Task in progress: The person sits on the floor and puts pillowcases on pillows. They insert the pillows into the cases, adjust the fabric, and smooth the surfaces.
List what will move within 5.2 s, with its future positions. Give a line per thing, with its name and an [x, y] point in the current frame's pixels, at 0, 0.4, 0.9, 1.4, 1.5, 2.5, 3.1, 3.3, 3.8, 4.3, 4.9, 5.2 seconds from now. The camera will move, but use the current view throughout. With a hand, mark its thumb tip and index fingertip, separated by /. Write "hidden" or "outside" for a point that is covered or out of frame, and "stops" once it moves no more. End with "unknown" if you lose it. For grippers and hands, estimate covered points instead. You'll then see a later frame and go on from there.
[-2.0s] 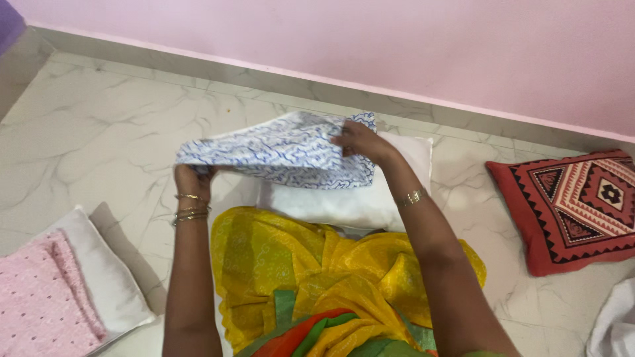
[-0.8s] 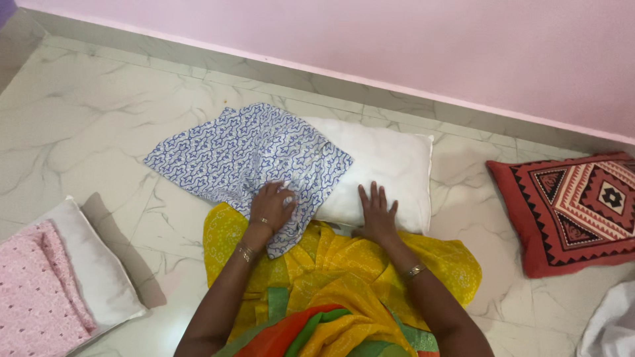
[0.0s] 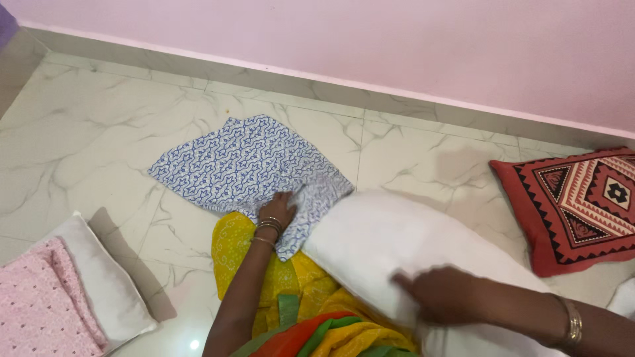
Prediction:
blue and white patterned pillowcase: [253, 171] [256, 171] [248, 171] [241, 170] [237, 172] [229, 166] [276, 162] [278, 164] [277, 167] [276, 165] [282, 151] [280, 158]
white pillow: [417, 264] [418, 281] [415, 261] [401, 258] [395, 254] [373, 263] [374, 261] [375, 260] [394, 245] [389, 246] [378, 247] [377, 249]
left hand: [295, 207]/[289, 194] [288, 213]/[290, 201] [292, 211]/[289, 202] [280, 199]/[278, 196] [276, 196]/[274, 194] [314, 138]/[313, 132] [301, 186]/[299, 179] [274, 209]/[272, 202] [275, 224]/[274, 214] [287, 226]/[286, 215] [311, 243]/[309, 229] [286, 207]/[271, 190]
right hand: [419, 309]/[391, 272] [381, 179]/[382, 158] [429, 189]/[438, 171] [388, 168]/[391, 152] [378, 163]/[381, 147] [310, 190]/[308, 167] [345, 172]/[351, 176] [343, 173]/[350, 176] [290, 245]/[309, 207] [292, 227]/[297, 214] [317, 157]/[316, 153] [314, 169]/[308, 163]

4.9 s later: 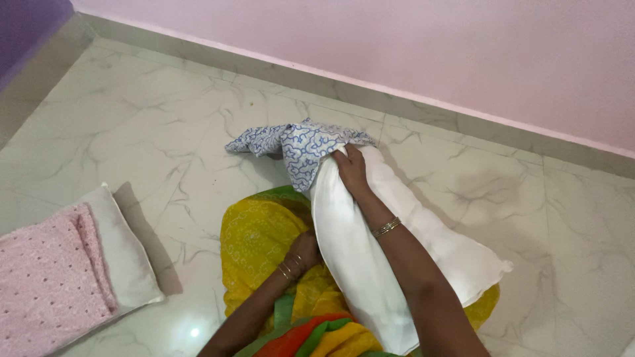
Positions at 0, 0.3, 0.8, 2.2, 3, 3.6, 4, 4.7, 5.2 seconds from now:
blue and white patterned pillowcase: [301, 147] [298, 154] [296, 161] [293, 163] [314, 167] [312, 165] [327, 178] [325, 179] [304, 155]
white pillow: [387, 248] [386, 250] [394, 249] [371, 261] [369, 256] [382, 244] [397, 236] [375, 247] [347, 246]
left hand: [320, 240]/[319, 226] [298, 202]/[286, 184] [320, 257]/[316, 255] [373, 171]/[371, 168] [272, 214]/[268, 205] [302, 217]/[301, 207] [334, 266]/[334, 247] [319, 273]/[310, 271] [341, 196]/[341, 177]
right hand: [335, 155]/[333, 152] [330, 167]/[325, 161] [337, 171]/[336, 169] [345, 191]/[351, 175] [329, 204]/[332, 183] [310, 203]/[313, 186] [328, 185]/[333, 173] [389, 187]/[390, 182] [360, 211]/[362, 182]

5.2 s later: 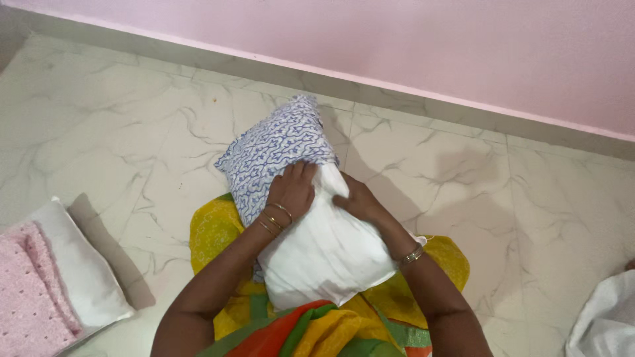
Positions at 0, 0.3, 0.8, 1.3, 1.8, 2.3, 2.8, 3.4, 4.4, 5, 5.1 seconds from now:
blue and white patterned pillowcase: [272, 150] [269, 132] [289, 170] [307, 167] [307, 165] [312, 164] [316, 154] [294, 166] [301, 170] [310, 165] [308, 165]
white pillow: [322, 238] [307, 237] [324, 274] [318, 253] [343, 242] [328, 245] [340, 228] [325, 239] [267, 250] [312, 245] [301, 245]
left hand: [312, 189]/[311, 170] [302, 157]/[309, 144] [351, 235]/[354, 230] [276, 210]/[279, 197] [290, 224]/[290, 210] [277, 218]/[274, 198] [302, 261]/[302, 239] [275, 254]/[270, 251] [361, 239]/[362, 234] [276, 218]/[281, 203] [254, 222]/[257, 205]
right hand: [334, 203]/[334, 173] [315, 215]/[314, 183] [320, 208]/[325, 200] [319, 234]/[327, 207] [275, 223]/[279, 205] [304, 186]/[310, 174] [324, 166]/[331, 157] [354, 214]/[353, 206] [325, 228]/[327, 214] [332, 229]/[340, 213] [314, 245]/[318, 223]

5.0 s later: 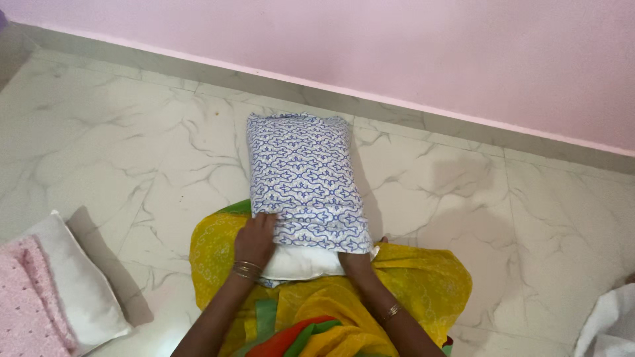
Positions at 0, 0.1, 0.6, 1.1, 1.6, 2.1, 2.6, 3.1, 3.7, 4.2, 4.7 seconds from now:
blue and white patterned pillowcase: [306, 181] [304, 181] [303, 170] [303, 167] [292, 166] [304, 174] [298, 167] [298, 167] [308, 171] stops
white pillow: [308, 262] [296, 263] [313, 244] [350, 226] [352, 227] [361, 235] [359, 228] hidden hidden [328, 237] [339, 233]
left hand: [271, 235]/[276, 220] [249, 239]/[252, 222] [264, 235]/[268, 222] [300, 270]/[294, 269] [288, 235]/[292, 227] [291, 255]/[290, 250] [337, 240]/[336, 226] [368, 212]/[365, 209] [365, 231]/[365, 231] [299, 217]/[265, 194] [313, 254]/[309, 232]
right hand: [329, 246]/[336, 229] [309, 262]/[314, 239] [289, 216]/[295, 197] [294, 230]/[297, 214] [290, 239]/[290, 224] [291, 230]/[292, 219] [348, 236]/[364, 220] [347, 228]/[360, 214] [340, 232]/[344, 219] [367, 206]/[381, 197] [371, 210]/[373, 203]

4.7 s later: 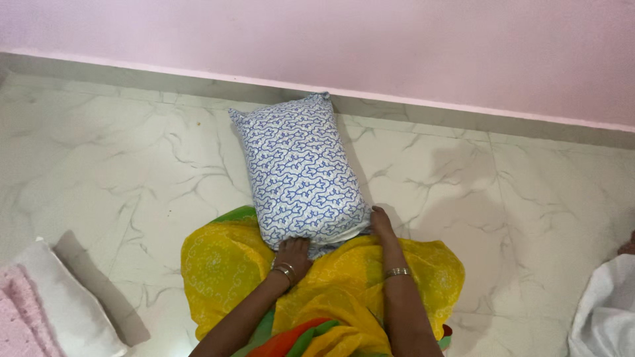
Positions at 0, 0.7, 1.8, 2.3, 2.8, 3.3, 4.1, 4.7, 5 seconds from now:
blue and white patterned pillowcase: [301, 173] [298, 171] [303, 172] [305, 176] [301, 194] stops
left hand: [312, 261]/[306, 239] [325, 259]/[318, 235] [286, 231]/[285, 222] [302, 231]/[294, 214] [320, 188]/[320, 173] [309, 186]/[305, 165] [294, 189]/[277, 168] [276, 182]/[261, 164] [308, 176]/[305, 157]
right hand: [367, 212]/[369, 204] [345, 243]/[344, 234] [360, 192]/[363, 188] [340, 209]/[363, 194] [334, 170]/[343, 152] [307, 186]/[317, 167] [322, 189]/[341, 171] [338, 185]/[349, 172] [299, 176]/[311, 158]

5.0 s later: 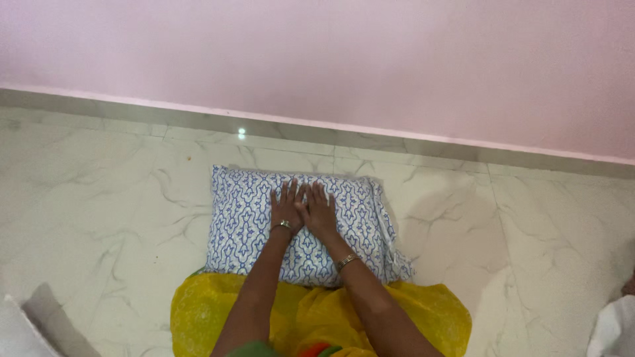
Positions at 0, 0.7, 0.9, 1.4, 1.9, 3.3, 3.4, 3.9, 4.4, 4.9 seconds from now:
left hand: [307, 204]/[303, 184] [302, 212]/[290, 187] [278, 214]/[256, 193] [252, 230]/[220, 219] [292, 234]/[278, 212] [233, 226]/[204, 231] stops
right hand: [298, 205]/[309, 185] [307, 212]/[323, 191] [330, 209]/[352, 192] [351, 230]/[376, 217] [332, 234]/[352, 215] [382, 221]/[395, 196] [384, 209]/[388, 189] [363, 220]/[364, 206] [381, 253]/[382, 252] [360, 269]/[367, 253]

